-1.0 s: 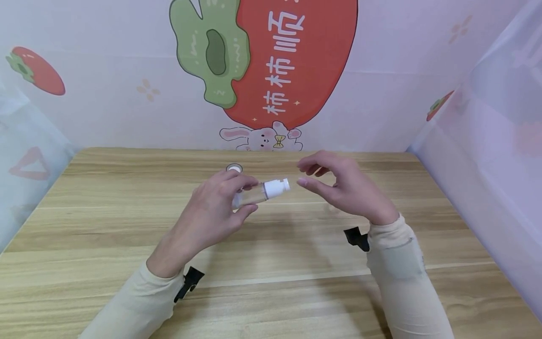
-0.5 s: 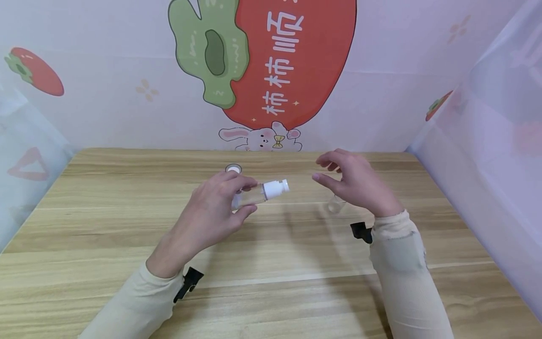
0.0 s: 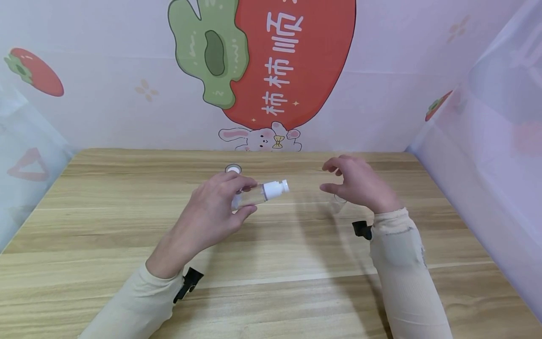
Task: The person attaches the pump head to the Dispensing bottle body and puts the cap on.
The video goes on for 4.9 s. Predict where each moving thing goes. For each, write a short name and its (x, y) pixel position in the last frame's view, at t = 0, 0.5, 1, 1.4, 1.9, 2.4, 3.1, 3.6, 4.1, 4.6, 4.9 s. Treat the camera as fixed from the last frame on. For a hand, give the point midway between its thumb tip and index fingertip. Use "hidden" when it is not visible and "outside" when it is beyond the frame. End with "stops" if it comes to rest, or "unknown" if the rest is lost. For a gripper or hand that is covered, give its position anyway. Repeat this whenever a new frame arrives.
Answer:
clear plastic cap: (335, 202) (335, 202) (335, 202) (333, 201) (332, 200) (332, 200) (333, 198) (329, 185) (320, 176) (314, 174) (310, 174)
right hand: (320, 180) (321, 188) (322, 193) (323, 197) (325, 201) (326, 202) (327, 192) (322, 183) (316, 176) (312, 174) (308, 175)

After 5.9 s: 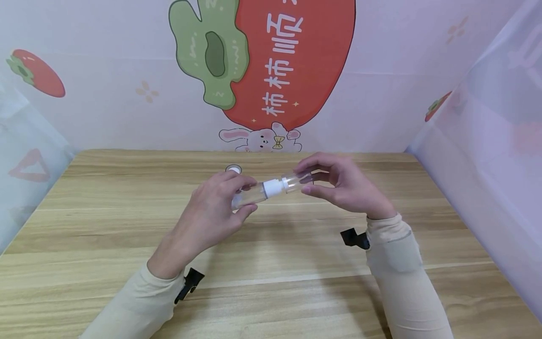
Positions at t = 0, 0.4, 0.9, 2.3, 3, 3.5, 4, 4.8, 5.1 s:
clear bottle with white pump head: (259, 192) (260, 192) (260, 194) (263, 193) (263, 192) (262, 189) (256, 186) (214, 152) (207, 156)
clear plastic cap: (297, 182) (294, 183) (292, 184) (283, 187) (281, 187) (278, 185) (274, 181) (220, 133) (208, 138)
left hand: (251, 199) (252, 199) (252, 200) (257, 200) (257, 197) (257, 196) (251, 193) (213, 159) (206, 159)
right hand: (295, 182) (291, 184) (288, 185) (280, 189) (278, 190) (276, 187) (282, 178) stops

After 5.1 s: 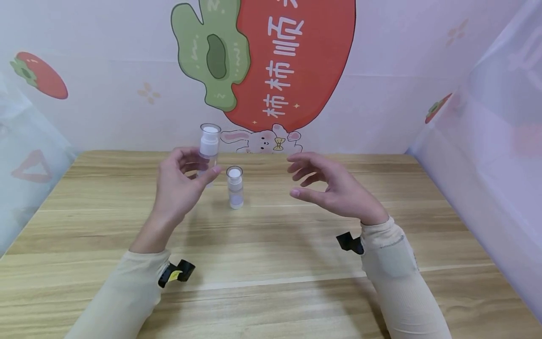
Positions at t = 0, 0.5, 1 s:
clear bottle with white pump head: (208, 157) (205, 170) (204, 176)
clear plastic cap: (209, 139) (204, 155) (203, 162)
left hand: (207, 161) (202, 172) (202, 179)

